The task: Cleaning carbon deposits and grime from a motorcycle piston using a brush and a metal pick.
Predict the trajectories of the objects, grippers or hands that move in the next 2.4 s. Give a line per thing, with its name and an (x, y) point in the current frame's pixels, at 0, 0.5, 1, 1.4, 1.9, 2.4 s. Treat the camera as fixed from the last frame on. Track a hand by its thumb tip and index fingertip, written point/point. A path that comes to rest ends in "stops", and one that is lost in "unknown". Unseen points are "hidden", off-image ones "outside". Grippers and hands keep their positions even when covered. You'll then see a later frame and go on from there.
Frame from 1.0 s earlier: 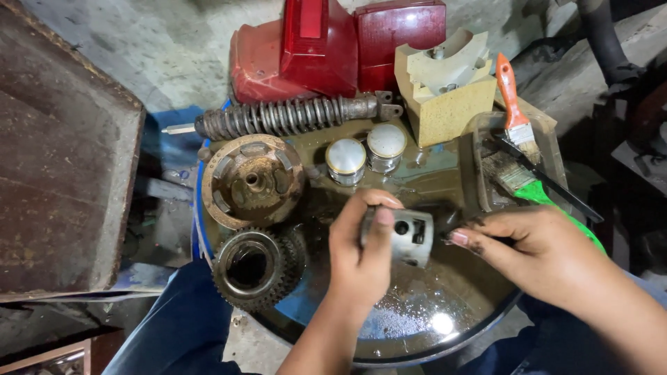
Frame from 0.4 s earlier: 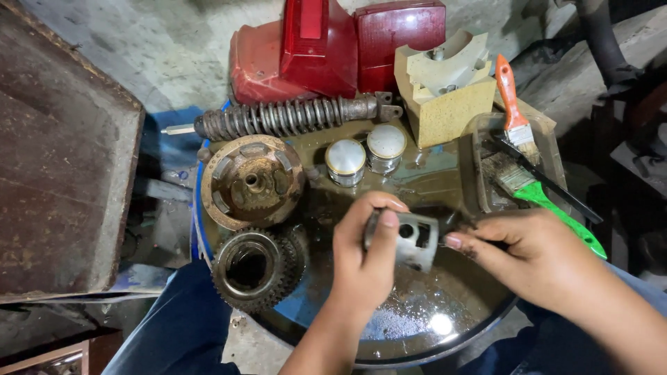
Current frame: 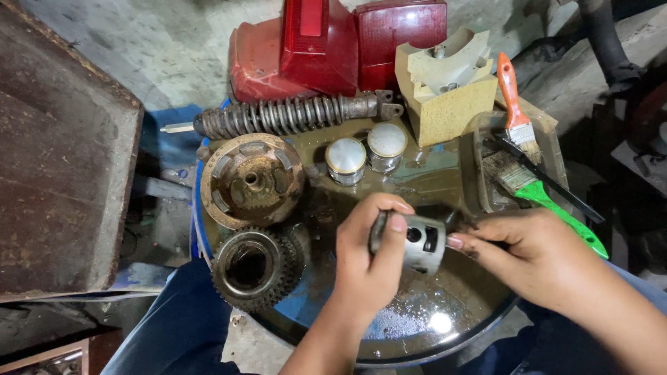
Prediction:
grimy silver piston with side ports: (411, 241) (401, 237) (395, 231) (399, 234) (403, 233) (412, 239)
left hand: (399, 215)/(410, 217) (386, 213)/(399, 214) (377, 208)/(390, 209) (381, 209)/(395, 211) (390, 213)/(399, 213) (398, 212)/(406, 214)
right hand: (456, 250)/(460, 256) (462, 246)/(465, 252) (470, 244)/(464, 243) (468, 244)/(465, 248) (455, 246)/(460, 255) (448, 247)/(449, 257)

